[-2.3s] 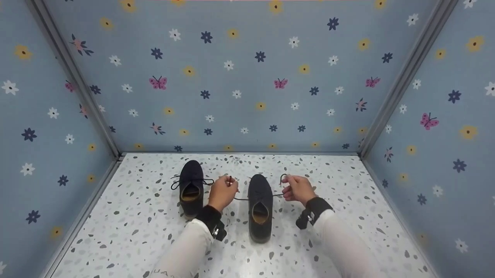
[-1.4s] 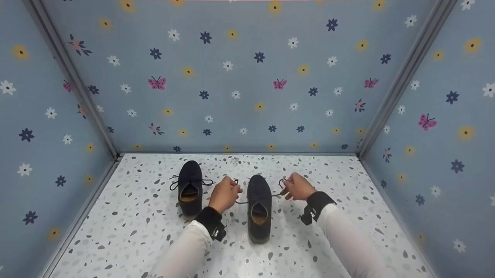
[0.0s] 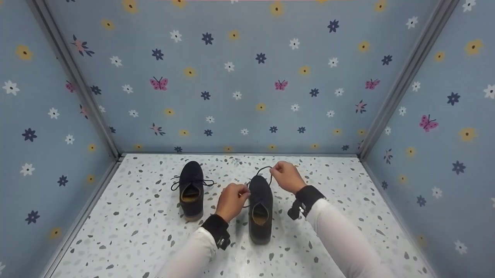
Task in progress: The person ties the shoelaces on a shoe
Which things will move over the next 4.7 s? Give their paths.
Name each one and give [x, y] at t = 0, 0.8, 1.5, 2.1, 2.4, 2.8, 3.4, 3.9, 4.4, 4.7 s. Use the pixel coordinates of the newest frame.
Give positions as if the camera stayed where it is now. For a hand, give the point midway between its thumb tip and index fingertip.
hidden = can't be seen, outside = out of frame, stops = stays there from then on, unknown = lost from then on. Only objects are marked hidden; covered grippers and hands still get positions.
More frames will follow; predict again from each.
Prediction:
black shoelace: [261, 193] [257, 194] [259, 194] [254, 198] [252, 198] stops
right hand: [266, 168] [250, 178] [263, 178] [253, 199] [249, 205] [251, 203] [254, 201] [256, 199] [256, 196] [257, 194]

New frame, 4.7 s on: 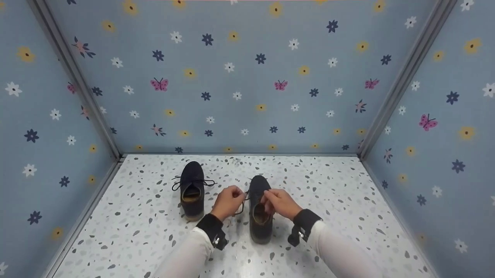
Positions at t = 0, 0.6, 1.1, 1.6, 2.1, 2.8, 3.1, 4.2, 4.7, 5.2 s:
black shoelace: [251, 198] [254, 197] [255, 197] [258, 199] [261, 201] stops
left hand: [238, 192] [241, 193] [241, 195] [247, 202] [254, 207] [253, 197] [254, 189] stops
right hand: [258, 193] [260, 184] [262, 182] [264, 181] [264, 181] [264, 180] [264, 180] [266, 175] [274, 174] [262, 198]

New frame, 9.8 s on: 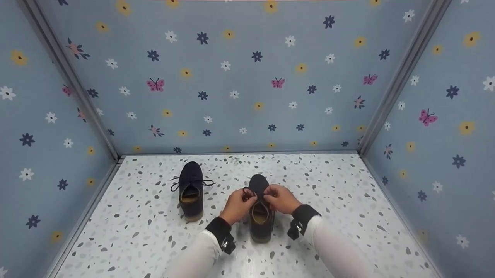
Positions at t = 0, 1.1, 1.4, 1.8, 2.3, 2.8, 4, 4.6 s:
right hand: [258, 193] [258, 192] [258, 192] [258, 192] [258, 192] [257, 191] [255, 200] [268, 187]

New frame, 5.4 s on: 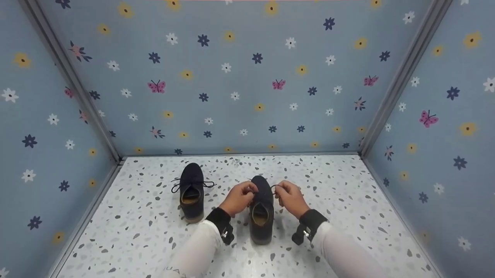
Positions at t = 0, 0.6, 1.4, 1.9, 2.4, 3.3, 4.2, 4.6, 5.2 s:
left hand: [249, 191] [251, 192] [247, 190] [244, 187] [244, 188] [242, 191] [236, 193] [234, 196] [232, 198]
right hand: [270, 185] [270, 184] [275, 191] [277, 187] [274, 189] [276, 186] [285, 187] stops

